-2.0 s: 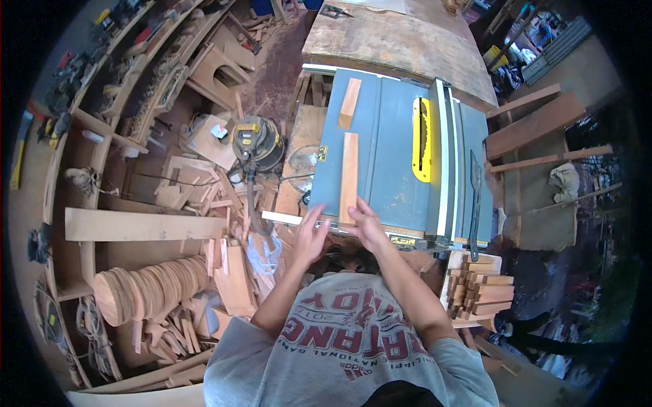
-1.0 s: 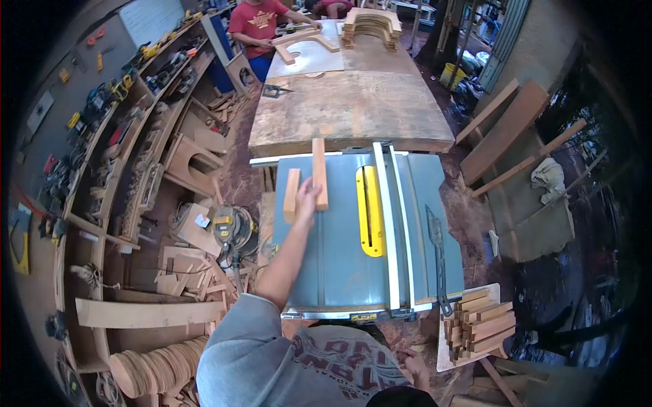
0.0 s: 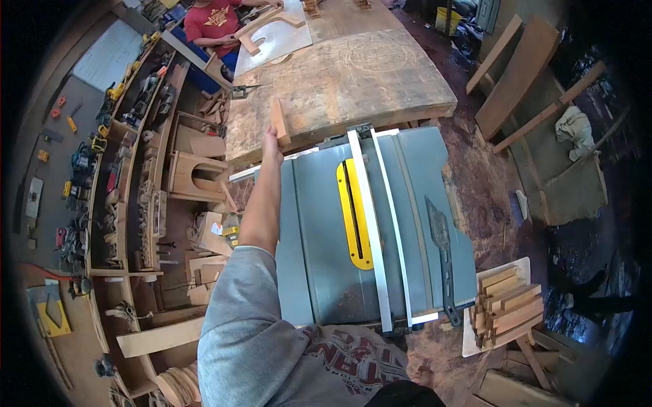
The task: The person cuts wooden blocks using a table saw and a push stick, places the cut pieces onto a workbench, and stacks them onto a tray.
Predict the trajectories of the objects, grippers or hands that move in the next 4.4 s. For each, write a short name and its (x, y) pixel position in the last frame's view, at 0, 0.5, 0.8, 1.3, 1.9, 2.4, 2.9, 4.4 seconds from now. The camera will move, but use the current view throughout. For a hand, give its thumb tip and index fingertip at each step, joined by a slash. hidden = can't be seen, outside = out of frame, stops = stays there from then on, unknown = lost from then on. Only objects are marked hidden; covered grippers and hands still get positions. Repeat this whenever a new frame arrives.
short angled wooden block: (269, 217) (269, 217) (269, 201) (260, 129) stops
black push stick: (444, 256) (444, 256) (444, 256) (444, 256) (444, 256) (444, 256) (444, 256) (290, 375)
bunch of pinkish wooden blocks: (515, 313) (515, 313) (515, 313) (515, 313) (515, 313) (522, 314) (524, 323) (422, 258)
left hand: (274, 128)/(274, 122) (260, 189)/(253, 183) (270, 221)/(259, 210) (260, 149)/(253, 141) (337, 349)/(339, 344) (393, 375)/(393, 370) (430, 368)/(430, 361) (304, 388)/(286, 376)
right hand: (422, 368)/(419, 369) (409, 364)/(408, 364) (423, 356)/(420, 356) (420, 362)/(417, 363) (465, 360)/(470, 359) (517, 314)/(528, 328) (530, 326)/(530, 323) (504, 328)/(517, 340)

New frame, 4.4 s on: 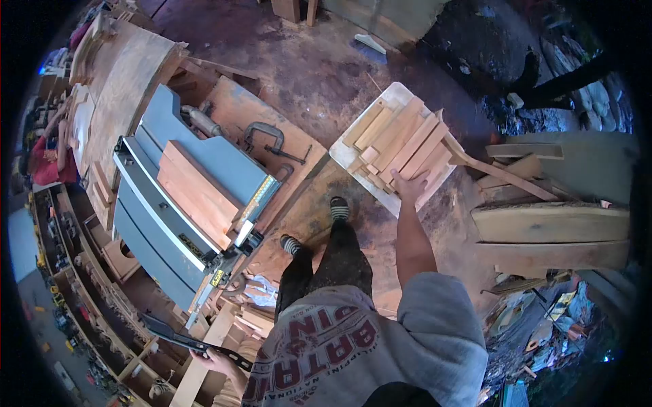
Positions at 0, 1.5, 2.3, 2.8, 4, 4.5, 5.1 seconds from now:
black push stick: (194, 344) (210, 337) (226, 354) (219, 341) (178, 326) (176, 323) (185, 378)
bunch of orange-brown wooden blocks: (420, 149) (181, 199) (173, 205) stops
bunch of tan wooden blocks: (392, 132) (392, 132) (395, 129) (203, 162) (204, 156) (208, 168) (208, 168)
left hand: (207, 349)/(191, 346) (222, 340)/(211, 338) (238, 359)/(223, 356) (232, 349)/(217, 349) (189, 340)/(177, 338) (190, 335)/(175, 331) (194, 364)/(191, 369)
right hand: (395, 171)/(432, 173) (197, 244)/(185, 201) (387, 132)/(417, 134) (193, 229)/(185, 175) (184, 163)/(186, 153) (253, 140)/(251, 130) (401, 187)/(431, 193)

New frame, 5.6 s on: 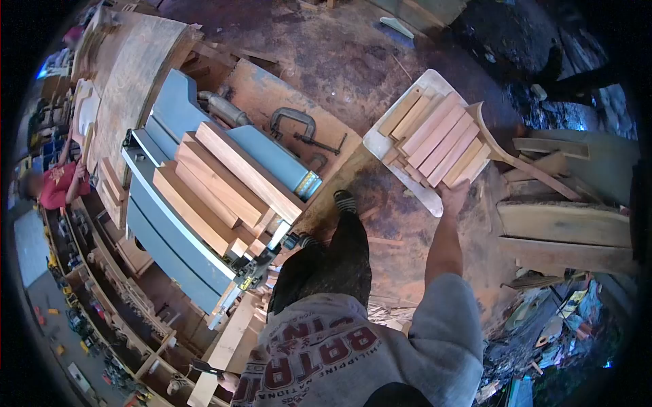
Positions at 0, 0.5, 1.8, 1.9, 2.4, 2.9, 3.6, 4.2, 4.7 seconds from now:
black push stick: (209, 368) (211, 369) (264, 364) (261, 363) (254, 357) (245, 354) (224, 337) (204, 317) (171, 313)
yellowish wooden block: (467, 164) (467, 163) (207, 194) (205, 196) (177, 241) (183, 238) (173, 234) (165, 271) (184, 312)
left hand: (219, 366)/(216, 371) (219, 365)/(216, 370) (263, 360)/(257, 360) (263, 360)/(256, 359) (261, 359)/(253, 358) (256, 356)/(246, 355) unknown
right hand: (441, 183)/(468, 177) (441, 180)/(470, 180) (244, 235)/(230, 196) (241, 237)/(227, 199) (216, 265)/(197, 223) (199, 223)/(180, 203) (222, 272)/(185, 269) (187, 297)/(176, 282) (203, 332)/(199, 319)

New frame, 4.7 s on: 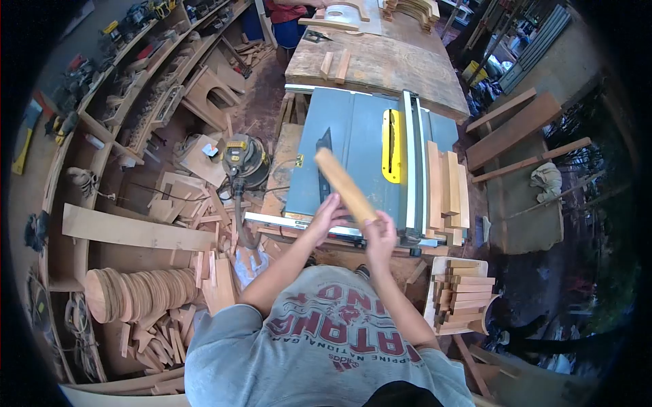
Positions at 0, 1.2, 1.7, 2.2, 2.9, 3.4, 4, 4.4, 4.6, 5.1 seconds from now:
black push stick: (324, 168) (425, 215) (450, 226) (458, 237) (436, 246) (418, 271) (400, 285) (403, 275) (406, 273) (411, 259)
yellowish wooden block: (345, 187) (368, 212) (389, 225) (415, 230) (398, 253) (390, 255) (391, 247) (390, 242) (390, 241) (392, 223)
left hand: (339, 196)/(341, 193) (365, 185)/(393, 196) (383, 235)/(394, 245) (392, 249)/(399, 253) (335, 228)/(345, 229) (330, 229)/(339, 229) (328, 224)/(337, 224) (331, 221)/(341, 222) (343, 237)/(347, 243) (377, 268)/(383, 226)
right hand: (375, 220)/(382, 211) (365, 264)/(387, 256) (398, 272)/(407, 264) (432, 275)/(424, 272) (404, 293)/(402, 286) (389, 294)/(388, 296) (393, 285)/(385, 289) (385, 281)/(383, 283) (385, 279)/(383, 282) (391, 261)/(388, 263)

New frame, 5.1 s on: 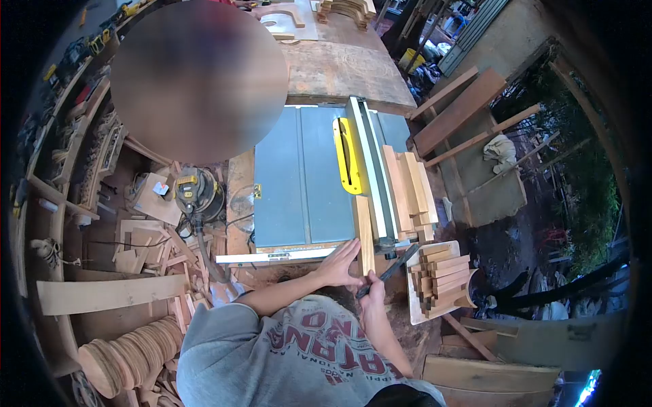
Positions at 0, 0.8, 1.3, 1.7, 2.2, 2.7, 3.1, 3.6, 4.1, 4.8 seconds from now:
black push stick: (392, 268) (391, 274) (411, 261) (385, 267) (376, 250) (372, 227) (369, 209) (366, 190) (361, 146) (427, 163)
yellowish wooden block: (364, 235) (367, 225) (363, 211) (362, 202) (359, 192) (359, 178) (354, 163) (353, 150) (345, 115) (331, 61)
left hand: (361, 283)/(357, 241) (365, 265)/(358, 232) (364, 247)/(356, 214) (365, 239)/(354, 206) (363, 228)/(354, 200) (359, 217)/(352, 199) (357, 218)/(352, 197) (349, 215)/(352, 210) (346, 219)/(344, 217) (321, 246)/(321, 243)
right hand: (371, 271)/(369, 274) (379, 273)/(373, 277) (403, 307)/(412, 287) (401, 323)/(403, 297) (386, 306)/(389, 277) (382, 289)/(383, 253) (381, 270)/(380, 235) (375, 248)/(375, 214) (368, 182)/(369, 157) (424, 205)/(438, 200)

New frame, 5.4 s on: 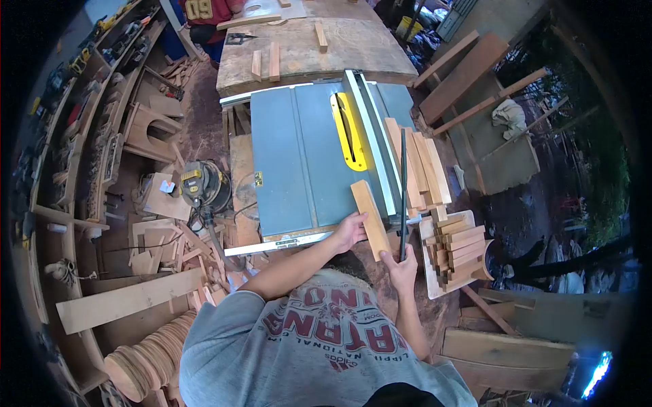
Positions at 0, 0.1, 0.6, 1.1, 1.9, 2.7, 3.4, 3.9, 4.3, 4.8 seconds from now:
black push stick: (403, 193) (402, 193) (401, 192) (388, 234) (380, 204) (368, 165) (420, 115) (447, 170) (495, 178) (416, 200)
light brown wooden block: (371, 220) (373, 222) (372, 202) (365, 179) (357, 153) (350, 125) (328, 59) stops
pale wooden block: (437, 171) (437, 171) (437, 171) (437, 171) (437, 171) (437, 171) (438, 173) (439, 174) (454, 178) (369, 213)
left hand: (367, 212)/(373, 212) (370, 217)/(376, 215) (372, 242)/(367, 211) (369, 216)/(361, 190) (361, 196)/(358, 178) (358, 197)/(359, 195) (351, 196)/(347, 197) (358, 202)/(354, 202) (389, 204)/(391, 200) (366, 213)/(371, 210)
right hand: (382, 254)/(395, 249) (381, 255)/(397, 250) (378, 239)/(387, 239) (403, 291)/(408, 266) (392, 268)/(392, 232) (382, 224)/(380, 190) (422, 159)/(433, 152) (441, 208)/(454, 199) (458, 217)/(467, 213) (382, 253)/(392, 252)

